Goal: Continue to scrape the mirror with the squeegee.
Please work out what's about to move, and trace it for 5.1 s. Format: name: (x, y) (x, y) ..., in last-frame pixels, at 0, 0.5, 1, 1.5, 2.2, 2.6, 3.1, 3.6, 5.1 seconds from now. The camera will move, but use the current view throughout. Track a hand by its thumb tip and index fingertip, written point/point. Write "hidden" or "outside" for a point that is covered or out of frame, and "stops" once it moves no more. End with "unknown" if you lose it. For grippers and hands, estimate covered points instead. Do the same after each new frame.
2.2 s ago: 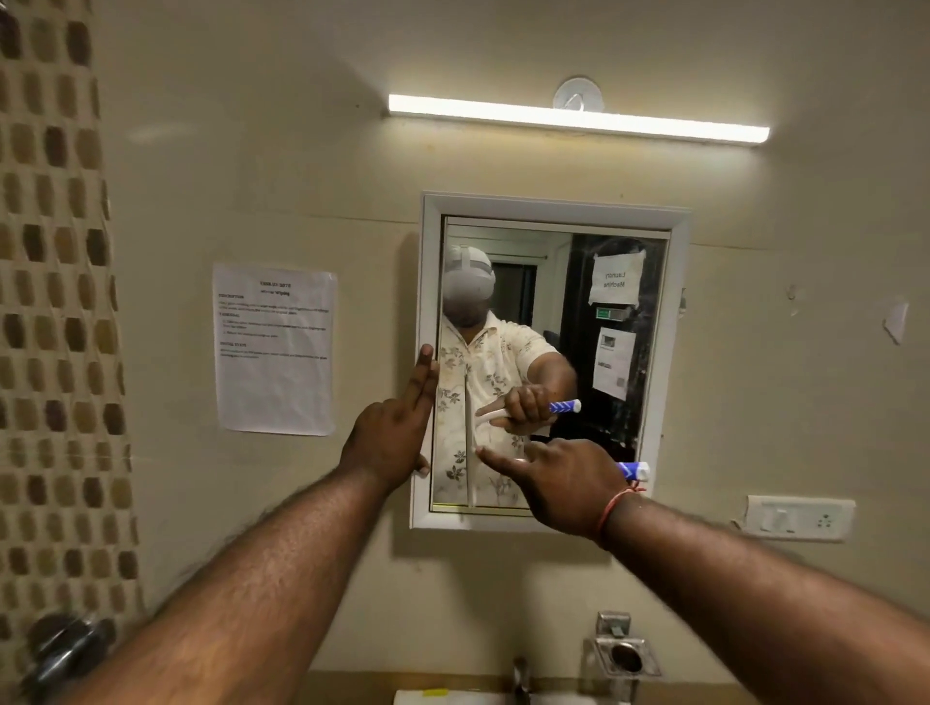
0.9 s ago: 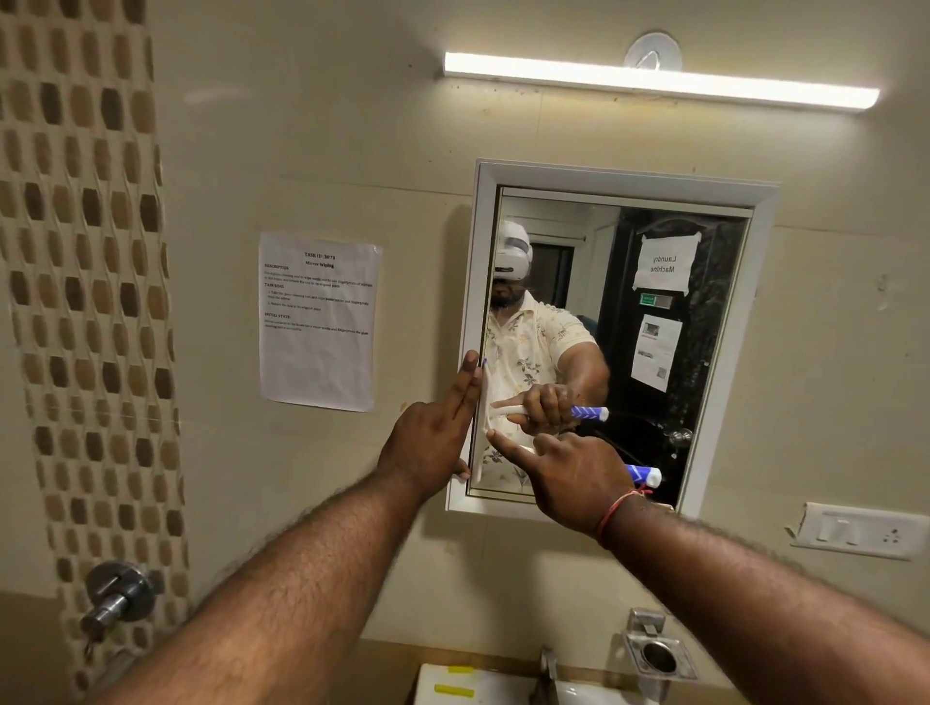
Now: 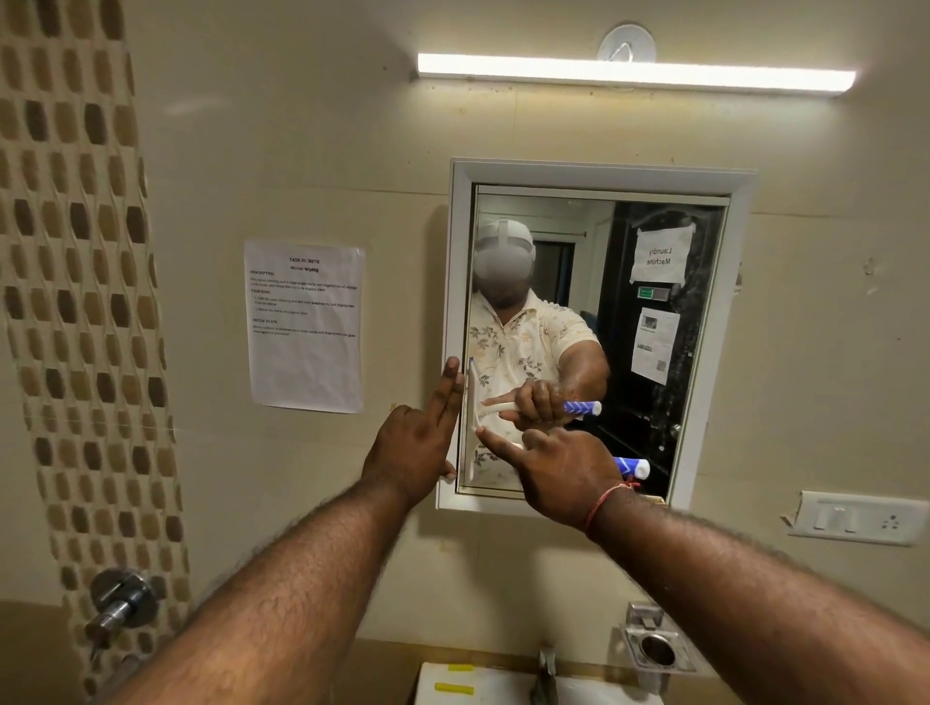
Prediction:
white and blue squeegee: (526, 451) (587, 461) (690, 472) (731, 480) (680, 336) (685, 252) (671, 246) (668, 248) (638, 428)
left hand: (443, 468)/(452, 367) (435, 480)/(442, 374) (437, 489)/(441, 383) (443, 504)/(448, 389) (432, 438)/(449, 321) (473, 350)/(446, 197) (469, 349)/(447, 203) (470, 347)/(452, 209) (467, 519)/(454, 383)
right hand: (520, 466)/(485, 420) (587, 480)/(542, 434) (697, 506)/(648, 448) (721, 490)/(673, 440) (691, 330)/(686, 290) (689, 226)/(692, 196) (670, 218)/(678, 190) (662, 219)/(672, 188) (637, 424)/(650, 388)

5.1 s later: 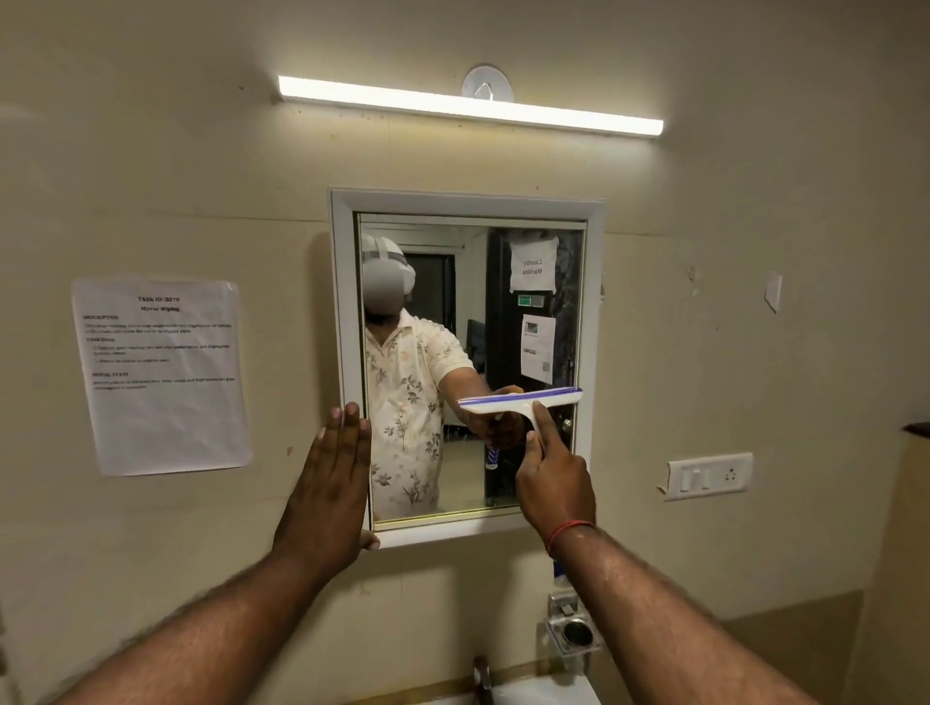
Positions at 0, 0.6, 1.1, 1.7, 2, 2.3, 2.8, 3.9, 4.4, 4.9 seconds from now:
white and blue squeegee: (538, 436) (535, 499) (533, 537) (527, 500) (513, 358) (533, 285) (542, 269) (539, 269) (540, 269) (539, 290)
left hand: (386, 559)/(356, 419) (384, 588)/(362, 458) (382, 615)/(363, 478) (377, 606)/(357, 473) (373, 478)/(355, 339) (371, 394)/(337, 255) (333, 439)/(328, 295) (352, 423)/(336, 285) (375, 454)/(351, 309) (373, 458)/(353, 317)
right hand: (536, 432)/(543, 397) (530, 501)/(542, 466) (527, 539)/(537, 505) (522, 497)/(531, 458) (507, 347)/(515, 314) (528, 259)/(534, 230) (537, 243)/(543, 216) (535, 240)/(538, 217) (534, 237)/(537, 216) (533, 264)/(539, 237)

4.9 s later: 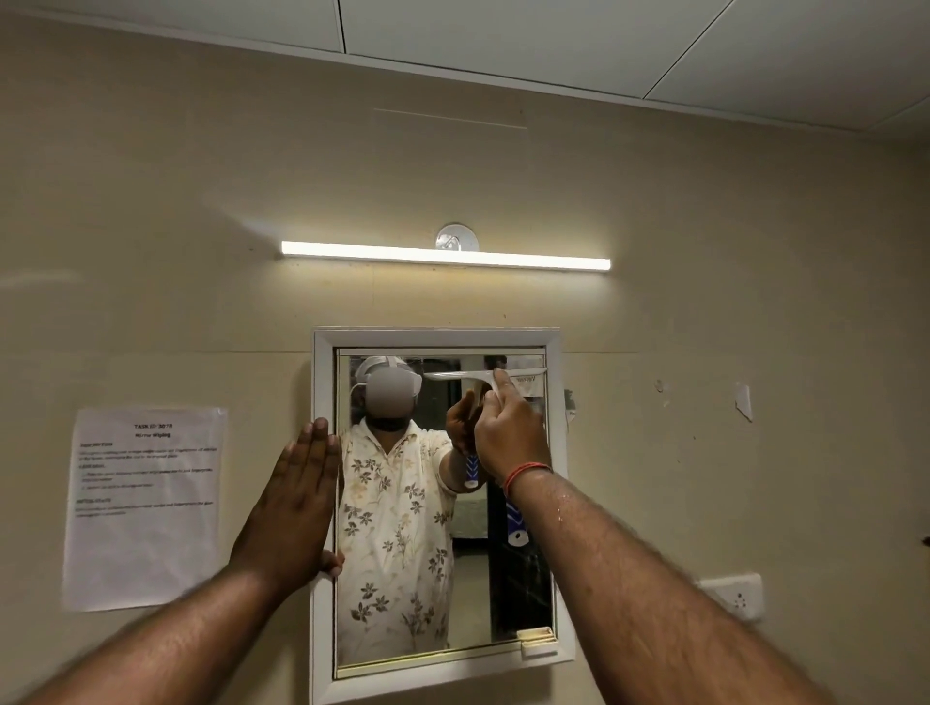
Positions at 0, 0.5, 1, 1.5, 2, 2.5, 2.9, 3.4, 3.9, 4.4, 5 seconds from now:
white and blue squeegee: (500, 411) (500, 444) (502, 523) (504, 613) (511, 688) (512, 700) (512, 652) (433, 411) (412, 389) (403, 393) (405, 424)
left hand: (337, 588)/(325, 441) (336, 621)/(325, 471) (333, 699)/(324, 531) outside/(322, 604) outside/(328, 636) outside/(324, 657) outside/(302, 602) (336, 507)/(304, 381) (321, 496)/(305, 369) (322, 503)/(309, 373) (326, 559)/(308, 426)
right hand: (491, 388)/(498, 363) (495, 424)/(503, 396) (496, 505)/(496, 471) (494, 599)/(501, 563) (501, 677)/(508, 635) (502, 681)/(506, 645) (504, 628)/(503, 596) (420, 386)/(427, 363) (405, 363)/(414, 337) (389, 373)/(399, 345) (395, 416)/(403, 376)

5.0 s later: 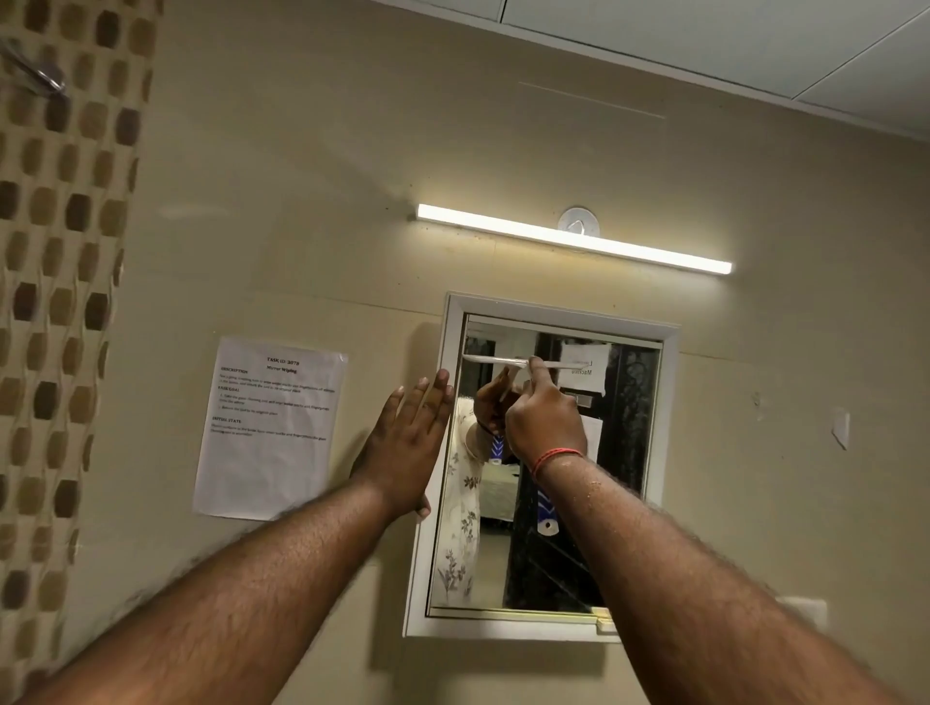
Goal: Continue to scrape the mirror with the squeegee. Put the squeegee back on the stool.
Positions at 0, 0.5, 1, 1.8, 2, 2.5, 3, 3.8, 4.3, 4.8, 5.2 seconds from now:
white and blue squeegee: (533, 398) (529, 475) (512, 591) (499, 659) (502, 660) (507, 658) outside outside outside outside outside
left hand: (437, 510)/(441, 386) (431, 584)/(431, 460) (414, 691)/(419, 550) outside/(411, 609) outside/(411, 619) outside/(401, 640) outside outside outside outside outside
right hand: (528, 389)/(534, 353) (518, 469)/(527, 425) (505, 594)/(517, 546) (496, 654)/(508, 612) (499, 650)/(508, 610) (492, 657)/(504, 603) outside outside outside outside outside

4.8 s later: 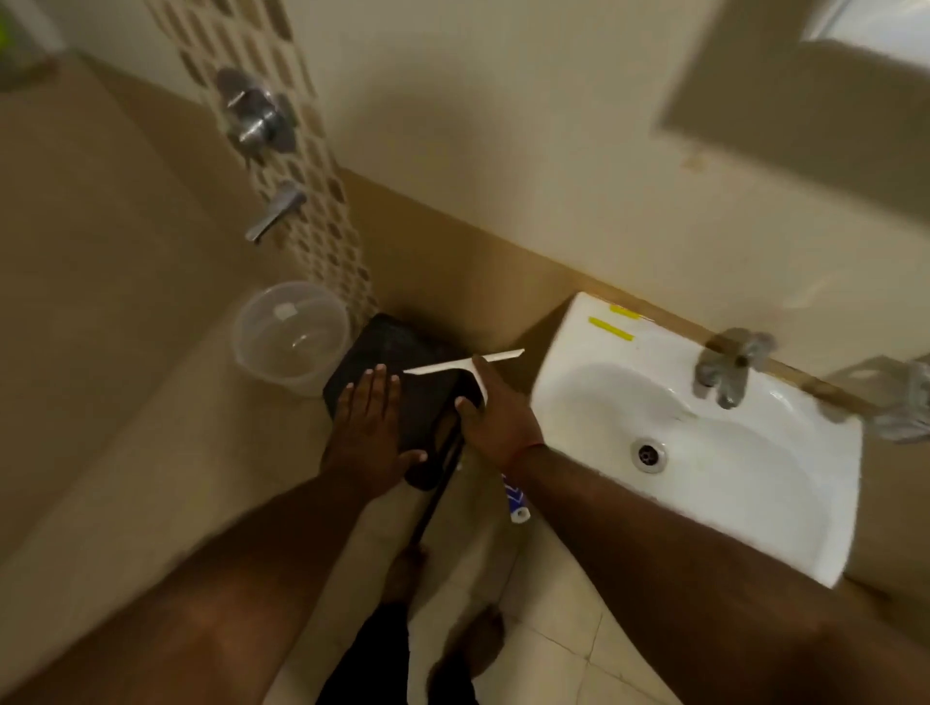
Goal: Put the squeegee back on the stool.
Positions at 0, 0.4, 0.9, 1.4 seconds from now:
white and blue squeegee: (484, 398) (417, 396) (391, 370) (393, 370)
left hand: (427, 449)/(388, 374) (373, 460)/(331, 409) (377, 430)/(341, 378) (366, 442)/(332, 391)
right hand: (460, 400)/(480, 357) (407, 397)/(414, 379) (385, 379)/(394, 358) (383, 381)/(397, 359)

